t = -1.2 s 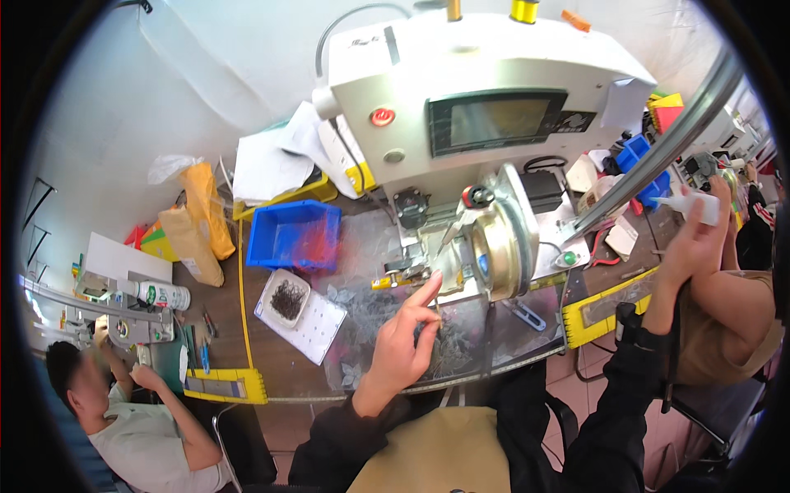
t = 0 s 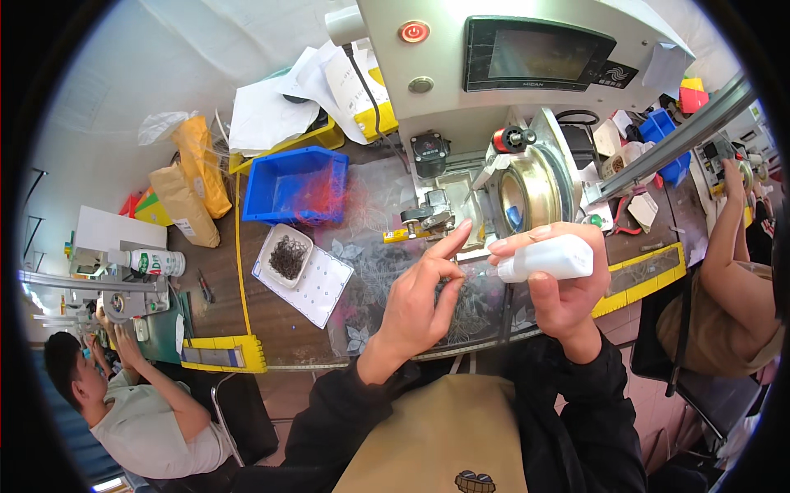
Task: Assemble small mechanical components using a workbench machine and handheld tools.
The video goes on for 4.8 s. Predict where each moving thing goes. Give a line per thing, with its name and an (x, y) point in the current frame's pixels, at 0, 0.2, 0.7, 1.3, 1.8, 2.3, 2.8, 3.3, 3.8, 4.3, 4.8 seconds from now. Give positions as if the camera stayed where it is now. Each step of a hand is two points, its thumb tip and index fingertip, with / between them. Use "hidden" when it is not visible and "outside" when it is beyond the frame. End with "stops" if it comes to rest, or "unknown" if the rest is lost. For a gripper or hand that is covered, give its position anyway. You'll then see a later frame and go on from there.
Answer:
white plastic glue bottle: (549, 259) (543, 259) (537, 264) (538, 266) (539, 268) (538, 269) (538, 272) (536, 272) (543, 270) (543, 263) (561, 255)
right hand: (526, 277)/(540, 230) (513, 275)/(533, 232) (510, 282)/(530, 238) unknown

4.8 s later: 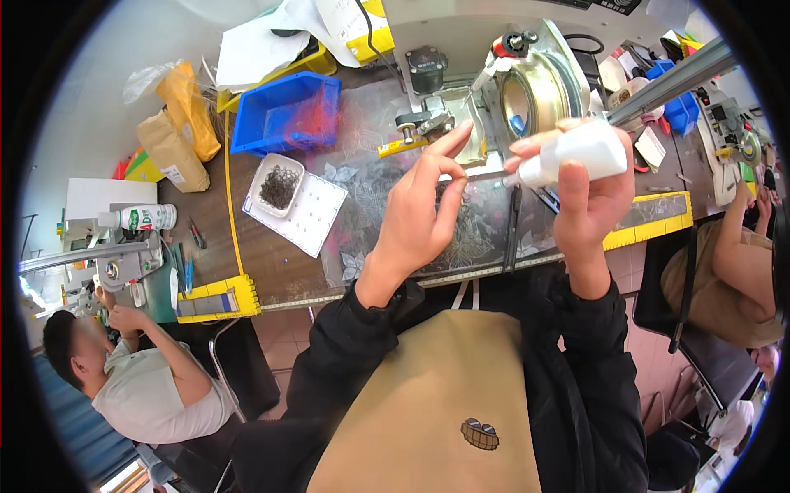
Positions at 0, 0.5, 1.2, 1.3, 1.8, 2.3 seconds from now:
white plastic glue bottle: (574, 155) (577, 155) (717, 98) (703, 79) hidden hidden
tiny wire-wound ring component: (467, 177) (471, 176) (448, 181) (447, 179) (460, 179) (484, 181)
left hand: (461, 180)/(460, 172) (465, 180)/(464, 172) (441, 180)/(443, 175) (439, 181)/(441, 175) (456, 182)/(456, 174) (475, 190)/(472, 179)
right hand: (559, 163)/(568, 127) (555, 168)/(566, 126) (715, 91)/(713, 88) (699, 73)/(699, 73) (699, 106)/(700, 98) (547, 212)/(548, 199)

